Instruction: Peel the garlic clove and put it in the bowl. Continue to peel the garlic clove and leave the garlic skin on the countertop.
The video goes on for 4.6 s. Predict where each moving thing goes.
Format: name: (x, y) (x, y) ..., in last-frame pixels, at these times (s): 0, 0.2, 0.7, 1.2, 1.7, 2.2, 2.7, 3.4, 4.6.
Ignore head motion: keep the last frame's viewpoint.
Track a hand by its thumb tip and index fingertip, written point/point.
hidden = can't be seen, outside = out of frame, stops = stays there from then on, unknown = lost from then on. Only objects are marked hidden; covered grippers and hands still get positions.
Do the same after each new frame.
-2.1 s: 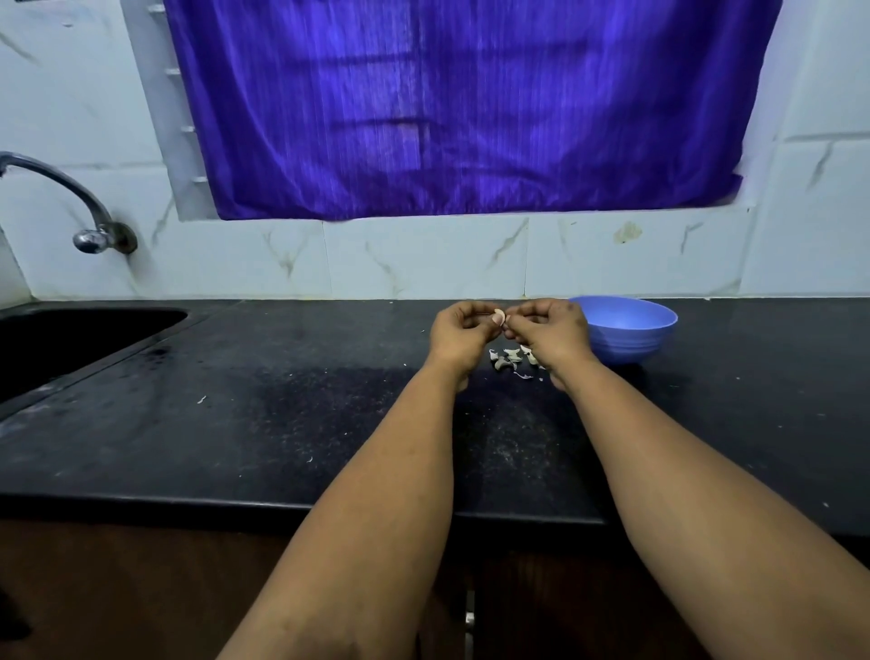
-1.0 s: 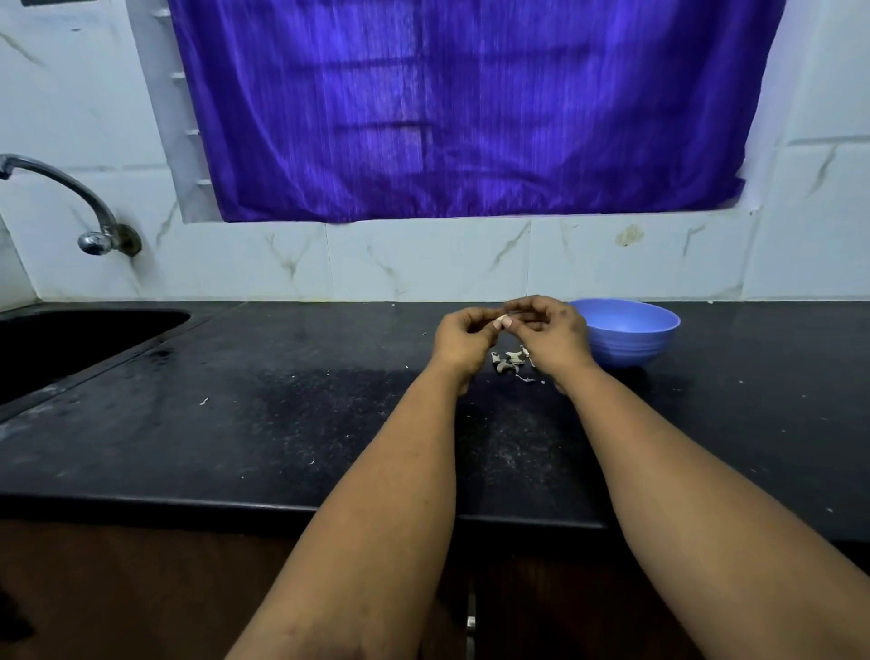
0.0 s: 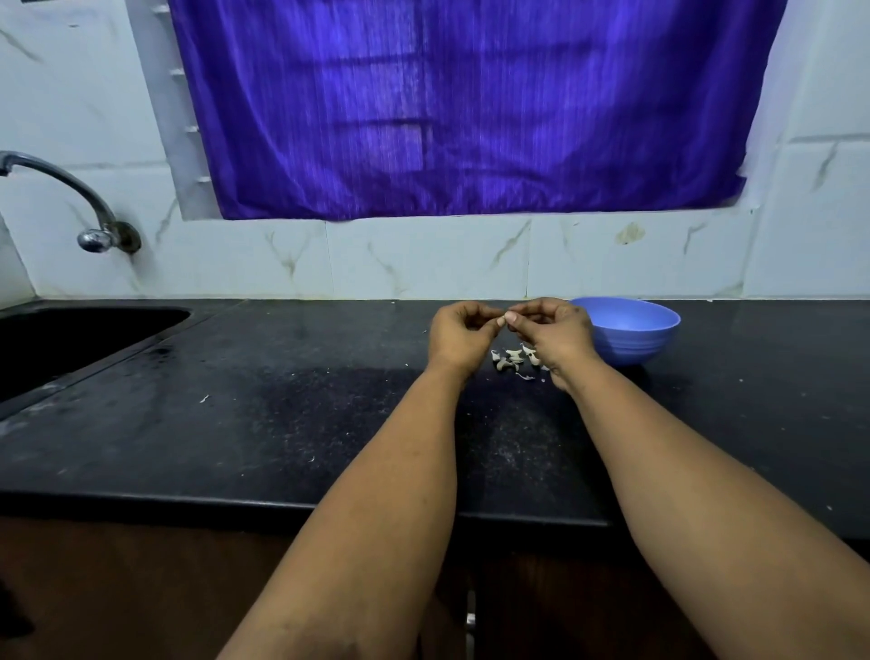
left hand: (503, 321)/(504, 317) (504, 322)/(503, 318) (498, 326)/(494, 317) (500, 338)/(498, 331) (506, 325)/(501, 330) (515, 324)/(511, 322) (503, 323)/(501, 329) (482, 334)/(485, 324) (471, 357)/(465, 356)
right hand: (507, 316)/(512, 312) (507, 318)/(507, 316) (505, 326)/(507, 318) (529, 341)/(521, 340) (511, 317)/(513, 315) (516, 310)/(516, 318) (503, 324)/(506, 317) (631, 300)/(617, 279) (497, 360)/(492, 353)

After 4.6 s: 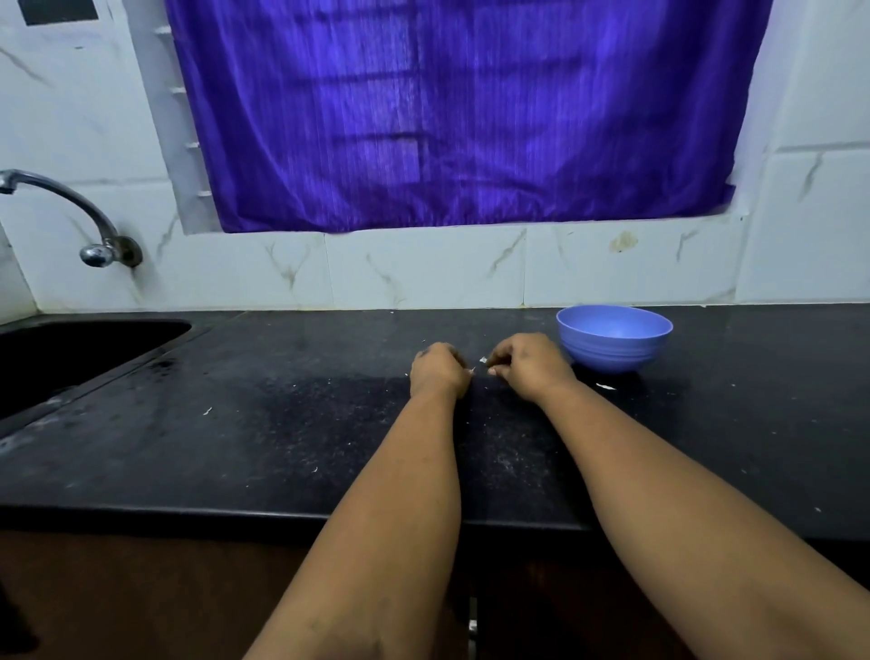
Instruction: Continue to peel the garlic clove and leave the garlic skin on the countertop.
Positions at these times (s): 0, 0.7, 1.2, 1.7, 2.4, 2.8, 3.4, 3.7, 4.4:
curved garlic clove: hidden (457, 339) (467, 337) (501, 332) (505, 328) (502, 329) (504, 332) (493, 326) (487, 320)
left hand: (469, 366)/(463, 365) (451, 337)/(451, 333) (464, 336)/(465, 331) (499, 331)/(502, 328) (502, 335)/(504, 324) (502, 334)/(501, 325) (502, 339)/(506, 331) (496, 332)/(498, 324) (486, 328)/(492, 313)
right hand: (495, 368)/(490, 362) (504, 347)/(492, 353) (506, 352)/(500, 354) (502, 331)/(505, 325) (507, 325)/(511, 321) (507, 323)/(509, 329) (507, 327)/(509, 330) (502, 326)/(505, 332) (521, 352)/(525, 353)

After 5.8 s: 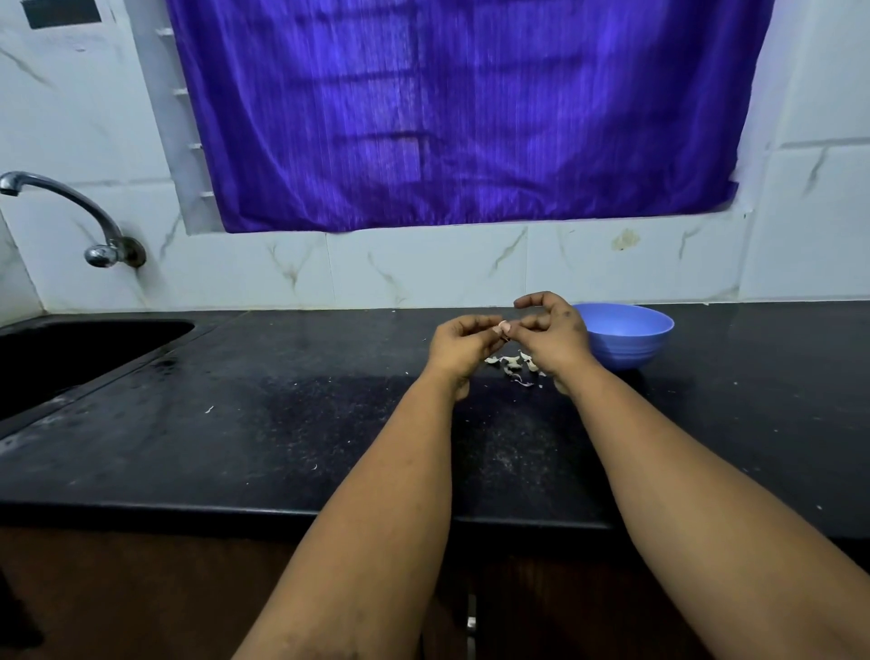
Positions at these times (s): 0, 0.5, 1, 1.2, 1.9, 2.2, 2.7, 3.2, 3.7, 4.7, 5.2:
left hand: (506, 332)/(504, 324) (509, 333)/(504, 325) (499, 333)/(501, 325) (493, 331)/(495, 325) (500, 350)/(494, 331) (504, 336)/(501, 328) (498, 331)/(500, 326) (500, 328)/(500, 329) (498, 328)/(493, 322) (508, 336)/(502, 325) (504, 328)/(502, 327)
right hand: (502, 326)/(515, 307) (510, 323)/(528, 302) (514, 328)/(512, 318) (506, 335)/(509, 320) (505, 317)/(508, 322) (503, 326)/(507, 324) (503, 327)/(512, 323) (506, 322)/(508, 322) stops

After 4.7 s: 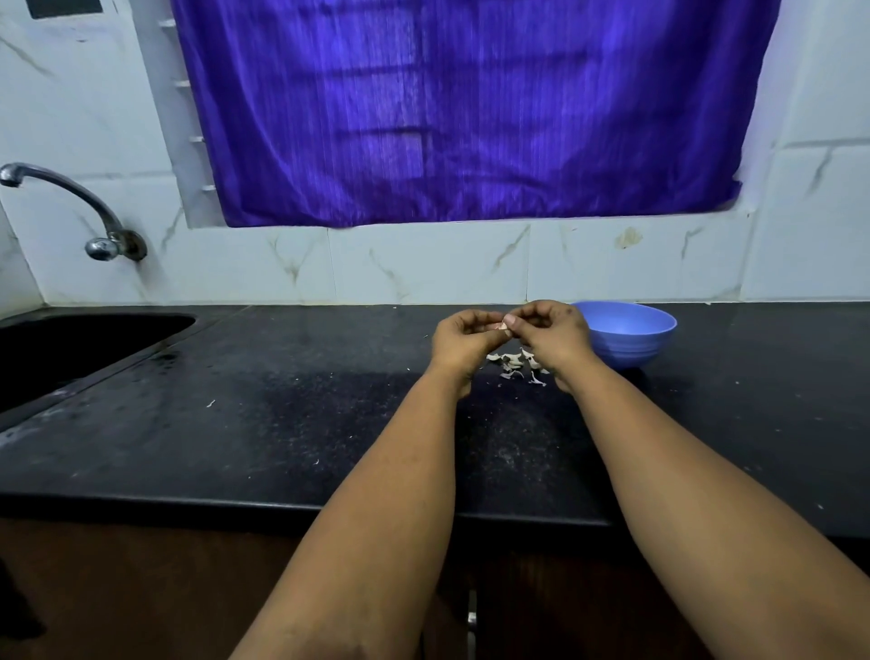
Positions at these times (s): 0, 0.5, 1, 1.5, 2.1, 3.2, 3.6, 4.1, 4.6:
curved garlic clove: (503, 325) (506, 322) (501, 325) (508, 319) (505, 320) (505, 314) (506, 317) (507, 320) (490, 311)
left hand: (511, 333)/(505, 322) (506, 326)/(505, 324) (496, 321)/(497, 327) (506, 322)/(512, 325) (500, 325)/(503, 319) (511, 325)/(507, 316) (507, 325)/(506, 319) (510, 335)/(509, 322) (497, 319)/(495, 307)

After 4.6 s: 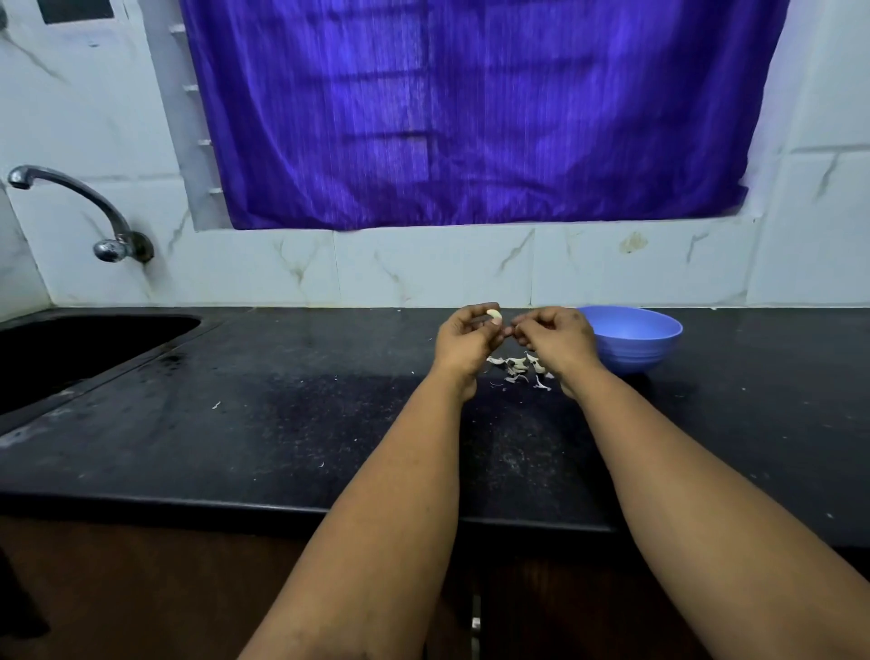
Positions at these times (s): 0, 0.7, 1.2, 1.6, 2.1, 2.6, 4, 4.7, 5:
curved garlic clove: (495, 314) (505, 322) (503, 322) (509, 324) (505, 332) (503, 329) stops
left hand: (501, 323)/(500, 311) (504, 323)/(506, 323) (502, 322)/(500, 329) (510, 330)/(510, 336) (506, 331)/(505, 328) (501, 334)/(503, 323) stops
right hand: (521, 320)/(513, 322) (505, 324)/(508, 326) (508, 315)/(511, 325) (516, 310)/(517, 316) (511, 322)/(512, 327) (538, 310)/(526, 326) (512, 331)/(528, 303) (521, 326)/(517, 318) (518, 331)/(516, 321)

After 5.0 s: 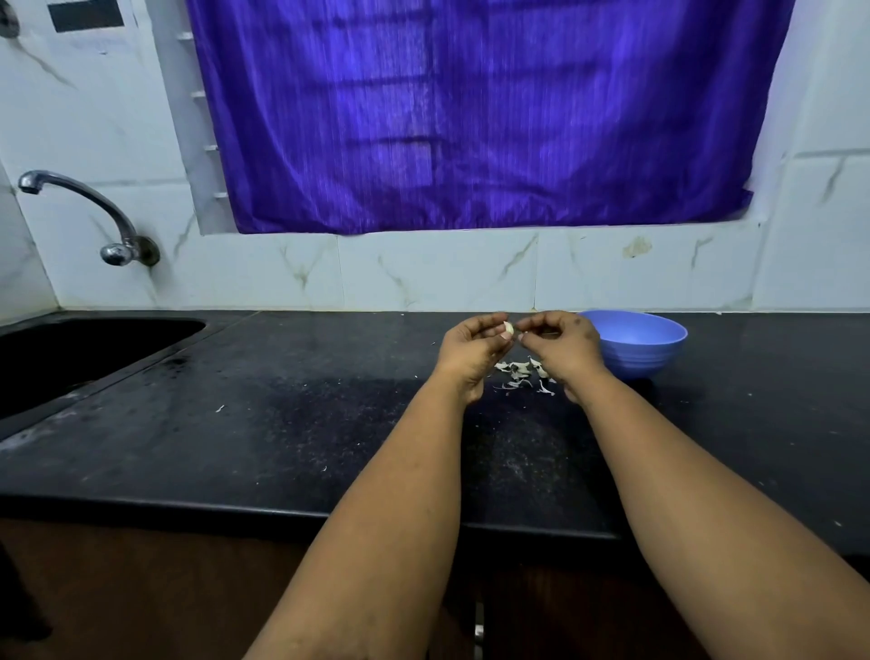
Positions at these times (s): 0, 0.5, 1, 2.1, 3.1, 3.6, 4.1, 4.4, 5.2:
right hand: (522, 335)/(519, 325) (522, 332)/(519, 322) (512, 335)/(520, 325) (512, 335)/(519, 324) (507, 332)/(513, 329) (514, 331)/(509, 336) (511, 330)/(527, 315) (513, 334)/(535, 312) (503, 331)/(535, 299)

